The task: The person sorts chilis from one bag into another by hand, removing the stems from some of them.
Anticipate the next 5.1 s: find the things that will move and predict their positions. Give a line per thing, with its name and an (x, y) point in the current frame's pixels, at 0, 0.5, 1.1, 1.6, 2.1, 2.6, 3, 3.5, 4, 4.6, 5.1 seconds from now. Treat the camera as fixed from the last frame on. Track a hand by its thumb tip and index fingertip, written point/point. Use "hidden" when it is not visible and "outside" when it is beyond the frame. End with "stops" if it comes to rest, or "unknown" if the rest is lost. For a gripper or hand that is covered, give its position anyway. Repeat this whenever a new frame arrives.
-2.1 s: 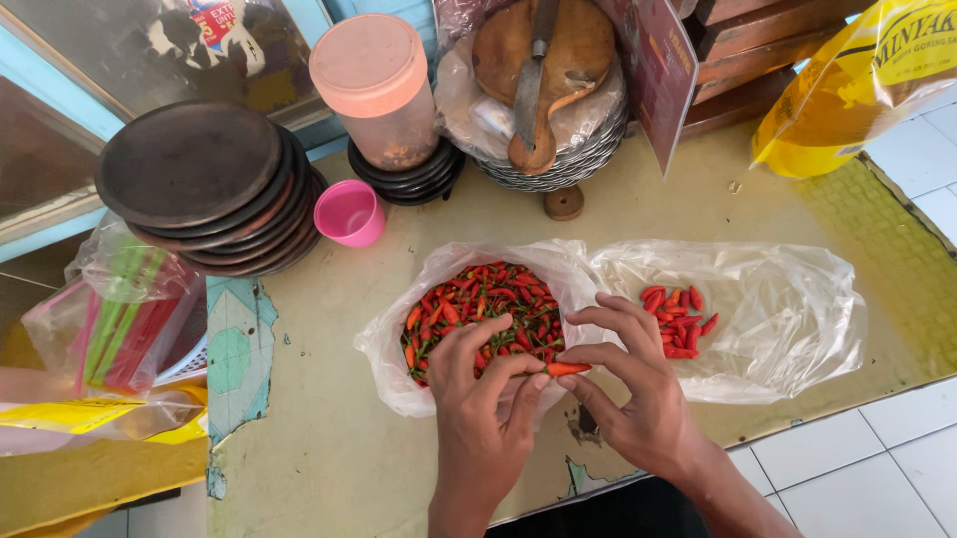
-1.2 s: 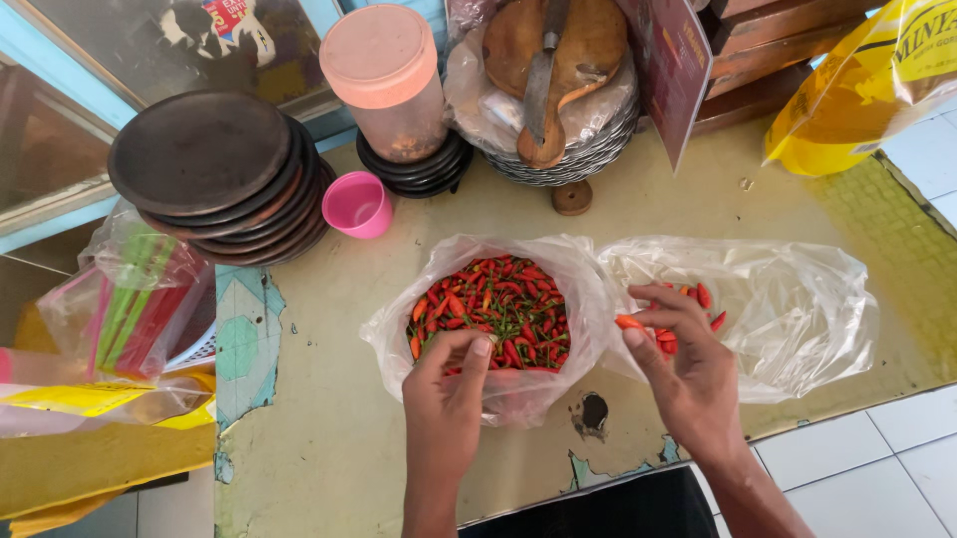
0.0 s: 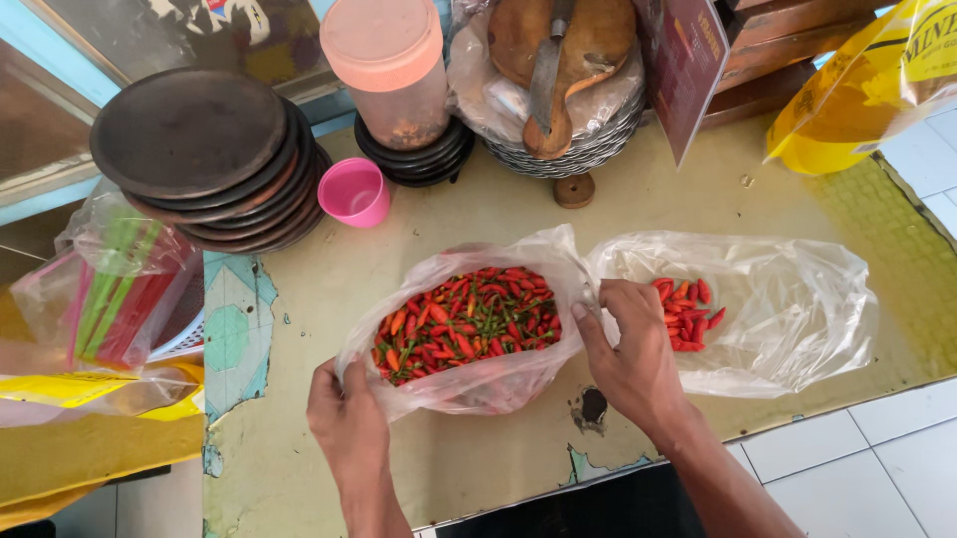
plastic bag full of stemmed chilis: (470, 326) (438, 340) stops
clear plastic bag with a few destemmed chilis: (736, 312) (736, 312) (659, 312) (673, 306) (664, 336) (678, 333) stops
left hand: (354, 359)/(363, 360) (437, 373)/(394, 364) (630, 366)/(597, 351) (629, 367)/(610, 283) (606, 405)/(583, 303) (541, 358)/(535, 354) (473, 307)/(474, 283) (469, 292)/(457, 292) (527, 395)/(516, 378) (499, 392)/(490, 386) (414, 363)/(415, 337)
right hand: (579, 311)/(594, 301) (708, 307)/(733, 285) (723, 310)/(741, 269) (689, 339)/(690, 300) (675, 404)/(679, 284) (655, 356)/(664, 312) (602, 365)/(610, 337) (591, 392)/(597, 355) (543, 397)/(541, 359) (555, 393)/(551, 368) (647, 344)/(654, 311)

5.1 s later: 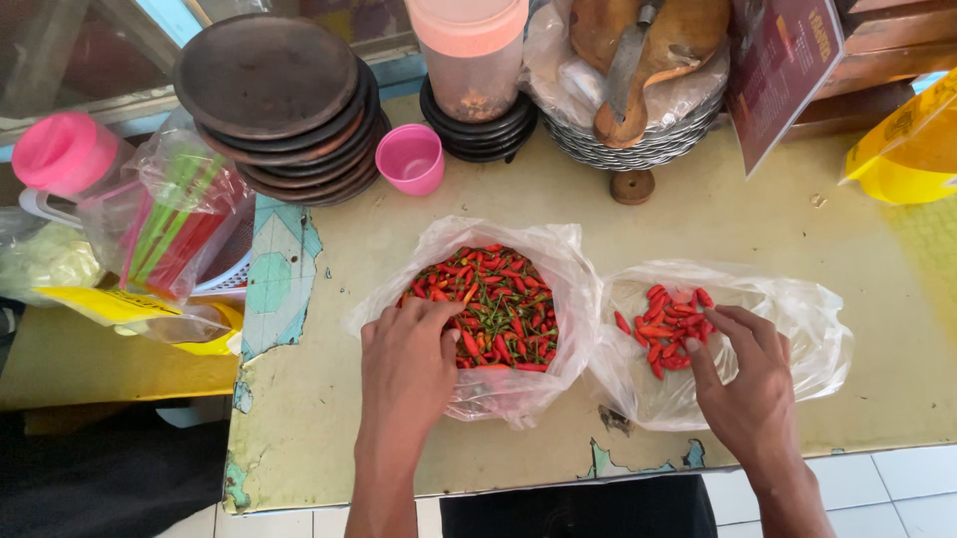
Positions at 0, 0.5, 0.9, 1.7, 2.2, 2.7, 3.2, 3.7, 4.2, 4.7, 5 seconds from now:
small red chili with long stem: hidden hidden (478, 291) (571, 330) (620, 335) (645, 353) (647, 380) hidden hidden hidden hidden
plump orange-red chili: hidden hidden hidden hidden hidden hidden hidden hidden (564, 363) (595, 367) (610, 359)
left hand: (454, 332)/(458, 306) (478, 327)/(470, 318) (468, 290)/(463, 284) (527, 322)/(523, 309) (596, 342)/(582, 305) (624, 360)/(616, 348) (619, 381)/(621, 384) (500, 294)/(491, 283) (548, 324)/(591, 320) (546, 332)/(565, 301) (583, 363)/(582, 346)
right hand: (692, 346)/(705, 314) (676, 350)/(689, 323) (661, 351)/(674, 329) (569, 345)/(576, 326) (617, 350)/(624, 326) (641, 365)/(641, 342) (655, 385)/(641, 381) (701, 344)/(711, 316) (567, 384)/(576, 347) (583, 385)/(588, 351) (597, 376)/(599, 346)

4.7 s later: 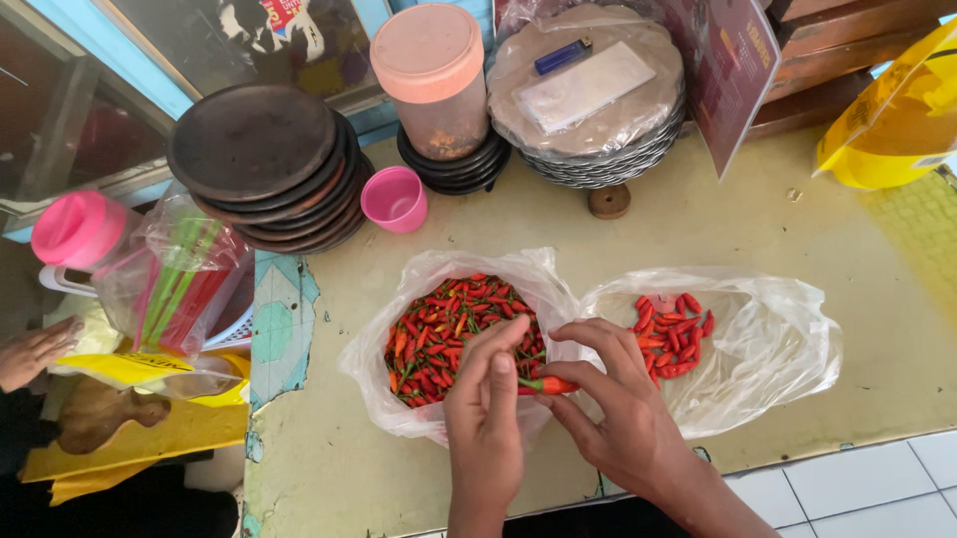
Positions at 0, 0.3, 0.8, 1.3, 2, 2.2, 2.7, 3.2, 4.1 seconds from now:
plump orange-red chili: (558, 386) (570, 376) (583, 392) (582, 383) (597, 389) (606, 393) (666, 351) hidden hidden
left hand: (504, 356)/(523, 324) (543, 383)/(540, 367) (555, 398)/(547, 398) (554, 397)/(543, 378) (569, 402)/(564, 386) (578, 405)/(576, 394) (533, 358)/(529, 345) (507, 317)/(516, 294) (552, 303)/(538, 294)
right hand: (552, 404)/(550, 370) (563, 393)/(560, 364) (575, 410)/(566, 393) (568, 403)/(570, 381) (586, 398)/(585, 392) (595, 400)/(591, 402) (653, 358)/(644, 357) (697, 348)/(717, 309) (710, 350)/(720, 321)

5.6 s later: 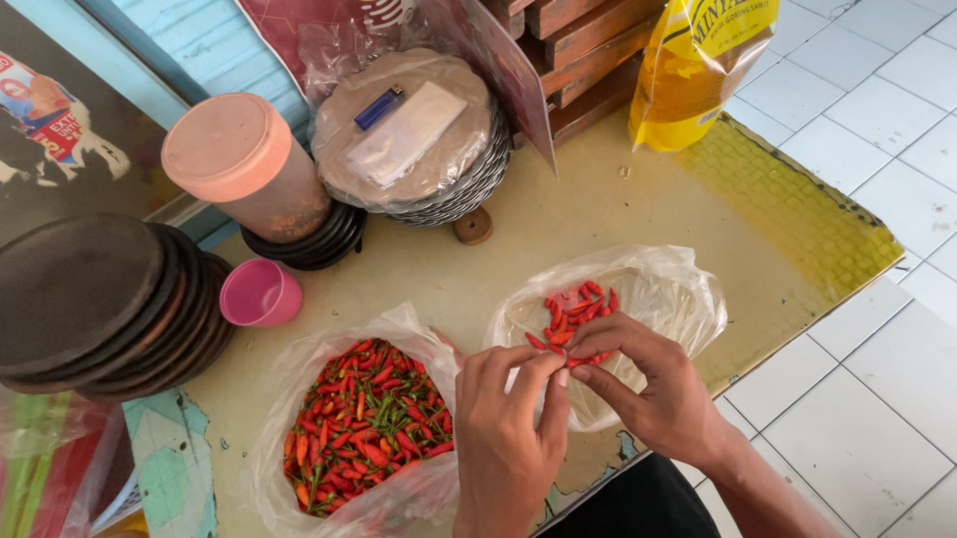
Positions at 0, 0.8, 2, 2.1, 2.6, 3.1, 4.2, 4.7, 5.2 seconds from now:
plastic bag full of stemmed chilis: (363, 426) (363, 426) (363, 426) (363, 426) (352, 431) (333, 466) (284, 484) stops
clear plastic bag with a few destemmed chilis: (607, 326) (607, 326) (607, 326) (607, 326) (607, 326) (607, 326) (547, 336) (483, 358) (483, 358)
short red chili: (574, 360) (587, 338) hidden hidden hidden hidden hidden hidden hidden
slender red chili: hidden hidden (341, 394) (317, 417) (233, 512) outside (321, 472) (365, 454) (438, 458)
left hand: (563, 375)/(557, 358) (432, 396)/(428, 388) (347, 406)/(335, 397) (321, 435)/(308, 424) (231, 534)/(251, 514) outside (321, 488)/(312, 477) (357, 472)/(346, 452) (425, 475)/(409, 465)
right hand: (579, 373)/(578, 354) (585, 349)/(586, 334) (494, 392)/(493, 357) (467, 406)/(470, 350) (445, 359)/(432, 366) (414, 367)/(400, 368) (471, 397)/(470, 340) (451, 393)/(435, 364) (453, 465)/(435, 447)

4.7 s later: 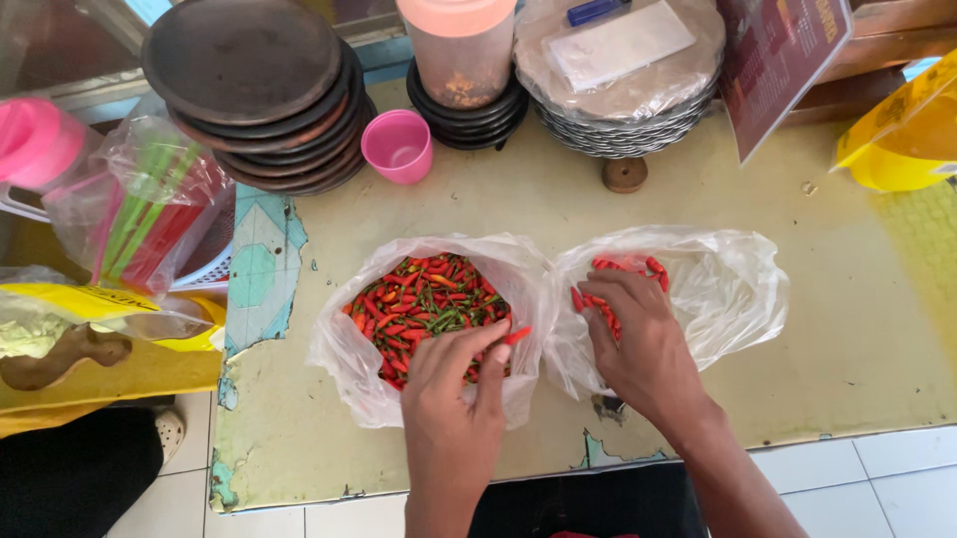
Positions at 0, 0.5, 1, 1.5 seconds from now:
slender red chili: (516, 336) (580, 374) (582, 368) (580, 382)
left hand: (502, 349)/(498, 326) (565, 383)/(556, 367) (560, 378)/(552, 364) (559, 392)/(550, 384)
right hand: (587, 321)/(584, 287) (582, 387)/(581, 362) (578, 382)/(582, 358) (577, 392)/(576, 374)

